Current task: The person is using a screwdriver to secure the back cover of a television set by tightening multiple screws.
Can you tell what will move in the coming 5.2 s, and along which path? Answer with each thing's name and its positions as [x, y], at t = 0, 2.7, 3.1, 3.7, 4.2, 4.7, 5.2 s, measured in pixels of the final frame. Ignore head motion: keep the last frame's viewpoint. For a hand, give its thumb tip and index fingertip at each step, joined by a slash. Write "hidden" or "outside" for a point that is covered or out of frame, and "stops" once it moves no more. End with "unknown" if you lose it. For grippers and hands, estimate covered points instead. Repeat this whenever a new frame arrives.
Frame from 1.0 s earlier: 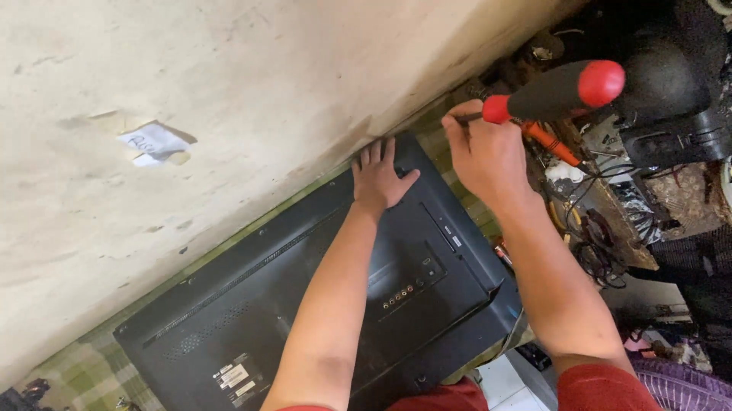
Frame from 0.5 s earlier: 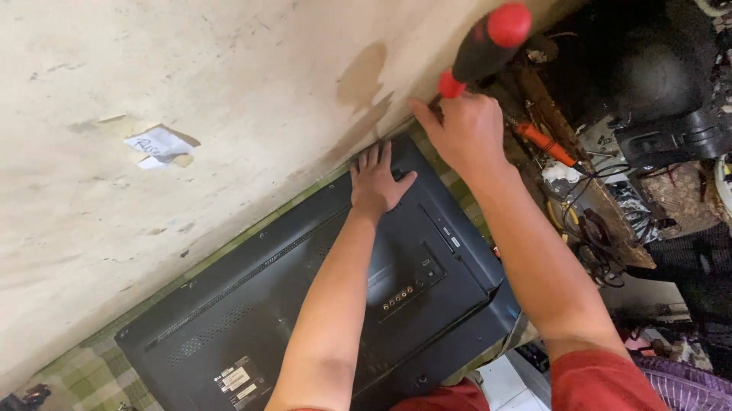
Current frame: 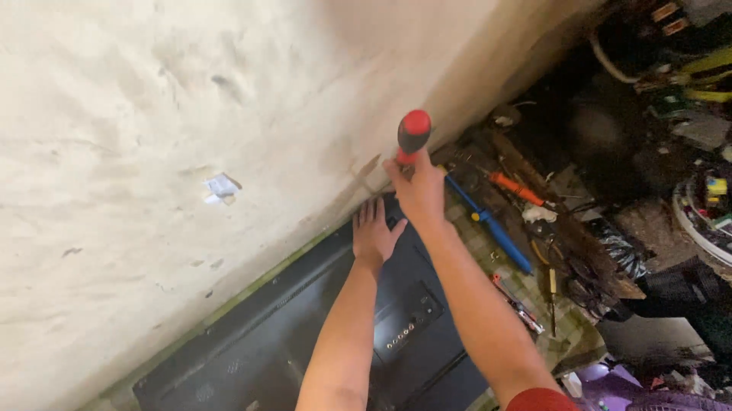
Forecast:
long screwdriver with red and black handle: [407, 154] [593, 386] outside outside outside outside outside
left hand: [406, 219]/[381, 199] outside [366, 395]/[372, 387] [456, 361]/[462, 357] [485, 332]/[493, 329] [490, 327]/[496, 321] [492, 333]/[499, 327]
right hand: [392, 163]/[401, 159] [513, 343]/[505, 339] outside outside outside [695, 397]/[681, 388] [683, 387]/[674, 383]

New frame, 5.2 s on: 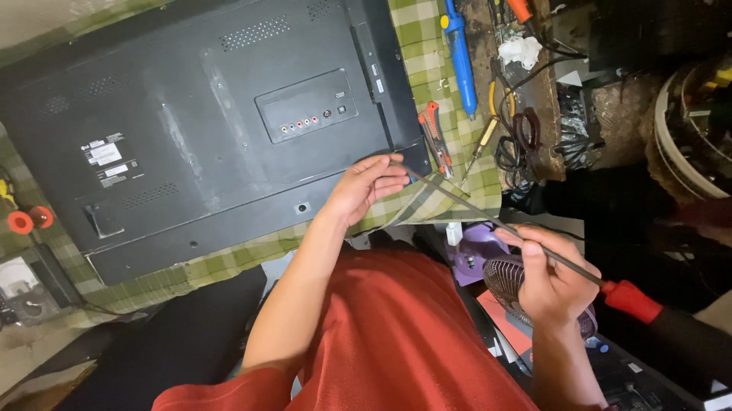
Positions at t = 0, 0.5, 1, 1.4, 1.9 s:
long screwdriver with red and black handle: [627, 298] [585, 253] [560, 229] [542, 203] [518, 187]
left hand: [385, 156]/[398, 157] [389, 171]/[364, 132] [390, 172]/[364, 132] [388, 173]/[362, 132] [351, 187]/[328, 151]
right hand: [521, 234]/[516, 231] [516, 210]/[512, 205] [496, 198]/[497, 194] [476, 183]/[486, 168] [472, 186]/[463, 181]

